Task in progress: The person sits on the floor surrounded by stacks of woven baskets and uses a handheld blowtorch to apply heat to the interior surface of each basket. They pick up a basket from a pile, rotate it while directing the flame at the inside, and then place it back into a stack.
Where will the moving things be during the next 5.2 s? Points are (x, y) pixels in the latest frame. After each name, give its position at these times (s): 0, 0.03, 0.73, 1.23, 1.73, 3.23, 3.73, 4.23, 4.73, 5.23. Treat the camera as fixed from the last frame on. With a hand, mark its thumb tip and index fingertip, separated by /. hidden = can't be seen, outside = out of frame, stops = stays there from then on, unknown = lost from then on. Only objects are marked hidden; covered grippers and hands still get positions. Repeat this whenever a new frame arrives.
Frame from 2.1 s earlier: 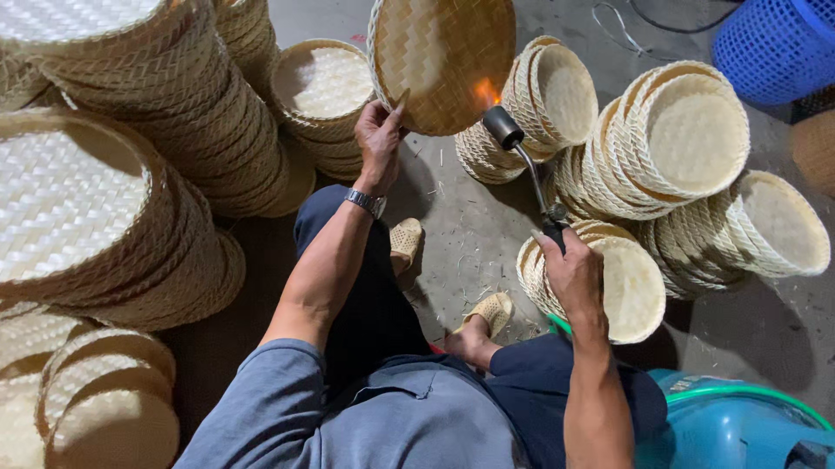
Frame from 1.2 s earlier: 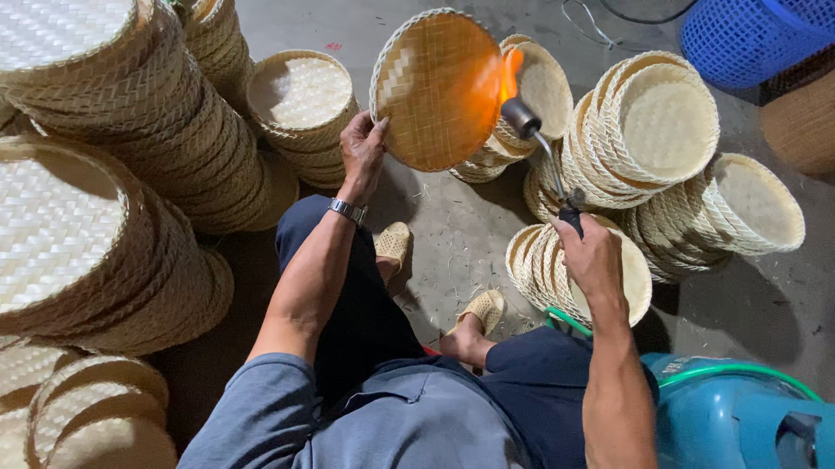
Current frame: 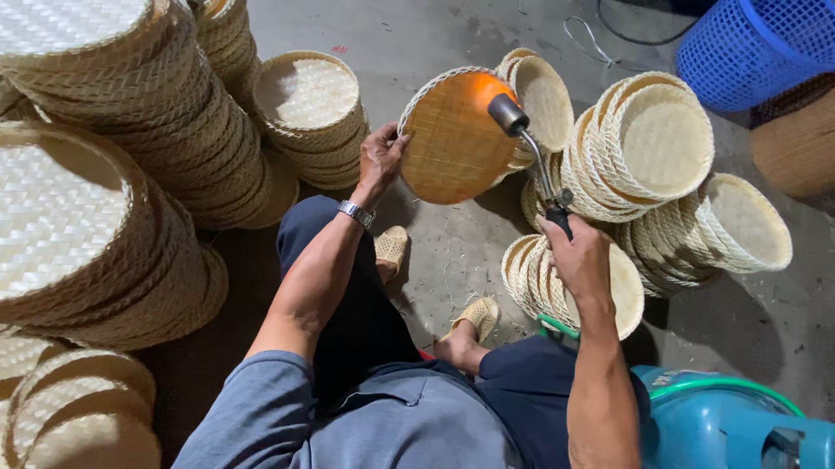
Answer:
gas blowtorch: (541, 167) (541, 165) (548, 178) (597, 175) (620, 163) (526, 200) (519, 214) (540, 206) (547, 204) (552, 194)
round shallow woven basket: (458, 135) (457, 135) (452, 130) (485, 131) (504, 203) (431, 101) (431, 96) (436, 95) (437, 124) (434, 142)
left hand: (408, 135)/(408, 126) (408, 135)/(408, 126) (400, 136)/(399, 126) (428, 188)/(432, 180) (434, 175)/(423, 153) (388, 142)/(386, 139) (386, 136)/(386, 135) (379, 106)/(384, 103) (381, 114)/(385, 112) (398, 108)/(401, 106)
right hand: (543, 218)/(550, 229) (544, 219)/(550, 230) (547, 232)/(546, 251) (550, 223)/(551, 237) (568, 236)/(580, 233) (534, 251)/(543, 260) (533, 264)/(541, 270) (553, 256)/(560, 275) (556, 248)/(559, 267) (566, 250)/(566, 269)

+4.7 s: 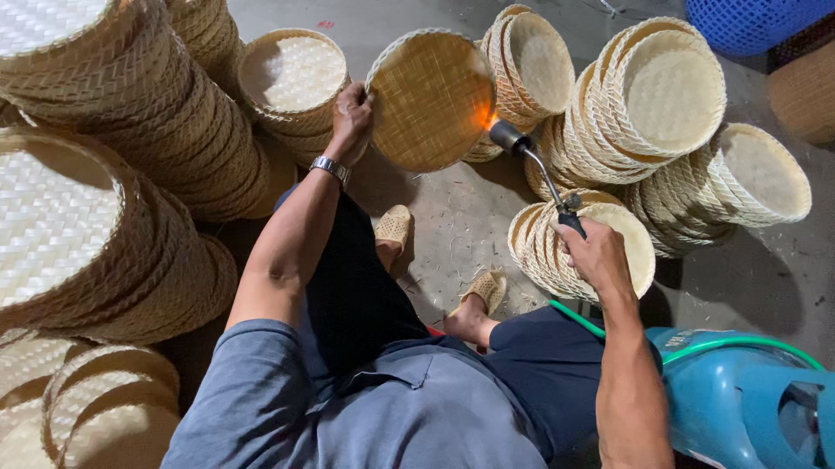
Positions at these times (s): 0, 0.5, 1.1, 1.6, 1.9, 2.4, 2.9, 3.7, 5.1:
gas blowtorch: (547, 177) (552, 166) (562, 188) (536, 180) (538, 183) (542, 180) (549, 184) (566, 181) (542, 139)
round shallow woven basket: (431, 100) (428, 119) (439, 128) (437, 156) (446, 152) (449, 141) (447, 126) (441, 101) (435, 124)
left hand: (371, 93)/(376, 92) (389, 86)/(391, 84) (428, 93)/(443, 75) (426, 130)/(435, 120) (408, 125)/(419, 118) (398, 124)/(406, 112) (391, 119)/(399, 107) (376, 108)/(381, 92) (413, 105)/(421, 93)
right hand: (558, 223)/(562, 242) (568, 225)/(569, 244) (583, 249)/(581, 268) (550, 236)/(549, 253) (546, 232)/(545, 249) (550, 236)/(548, 252) (558, 236)/(560, 254) (575, 236)/(574, 253) (564, 202)/(571, 222)

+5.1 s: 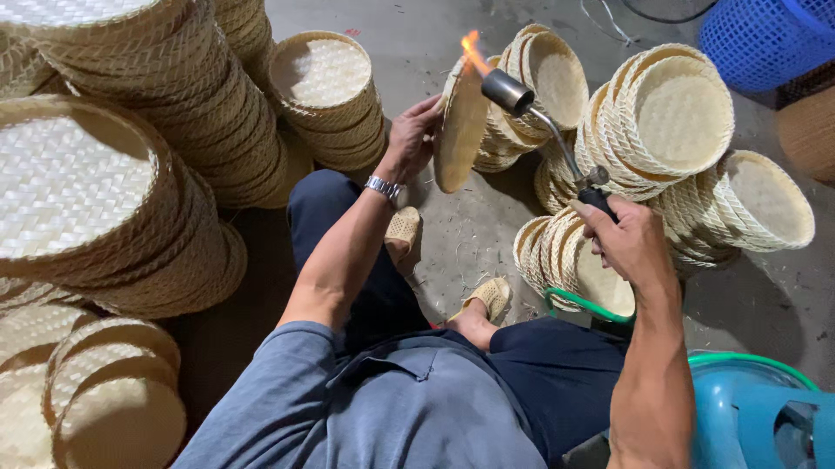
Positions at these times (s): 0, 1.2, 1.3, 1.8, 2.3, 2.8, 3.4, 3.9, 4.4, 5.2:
gas blowtorch: (564, 146) (556, 173) (576, 181) (601, 195) (616, 202) (731, 231) (732, 277) (679, 262) (683, 278) (543, 181)
round shallow woven basket: (458, 125) (443, 81) (407, 71) (313, 43) (313, 66) (325, 45) (343, 32) stops
round shallow woven basket: (608, 270) (608, 270) (608, 270) (608, 270) (608, 270) (608, 270) (608, 270) (581, 253) (594, 217) (491, 43)
left hand: (438, 106)/(446, 95) (437, 112)/(437, 103) (429, 101)/(429, 91) (348, 85)/(354, 88) (343, 107)/(346, 108) (377, 95)/(379, 72) (550, 215)/(547, 205) (545, 237)/(541, 219) (541, 192)/(539, 190) (448, 87)/(435, 88)
right hand: (580, 208)/(586, 228) (571, 228)/(572, 249) (580, 240)/(577, 257) (593, 269)/(589, 274) (601, 277)/(594, 293) (662, 292)/(658, 284) (661, 318)/(657, 306) (627, 302)/(623, 288) (630, 313)/(626, 297) (555, 234)/(561, 236)

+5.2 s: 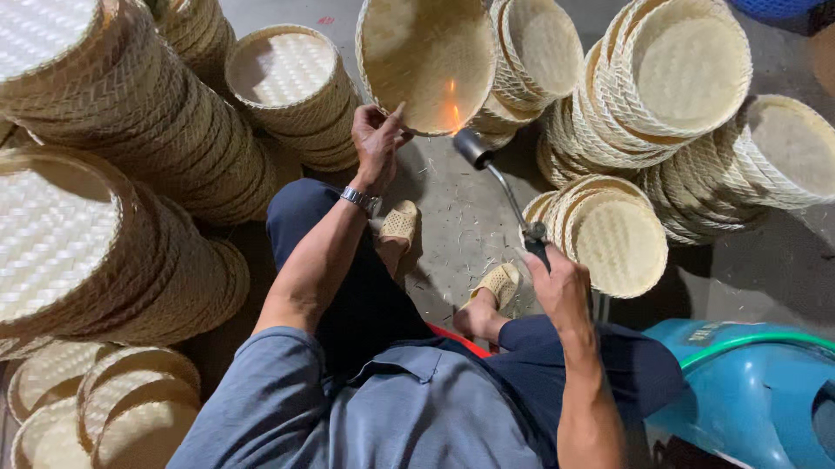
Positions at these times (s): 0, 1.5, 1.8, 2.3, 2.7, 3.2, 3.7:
gas blowtorch: (509, 195) (579, 158) (586, 150) (550, 136) (536, 163) (630, 135) (628, 136)
round shallow woven basket: (427, 60) (460, 95) (467, 118) (471, 133) (473, 117) (505, 124) (510, 207)
left hand: (398, 106)/(386, 107) (412, 120)/(408, 110) (413, 124)/(411, 112) (422, 130)/(419, 117) (421, 125)/(420, 118) (446, 178)/(446, 168) (441, 156)/(437, 134)
right hand: (527, 252)/(536, 251) (590, 211)/(594, 229) (599, 204)/(599, 222) (567, 191)/(573, 217) (549, 221)/(552, 236) (577, 199)/(586, 215) (589, 216)/(600, 214)

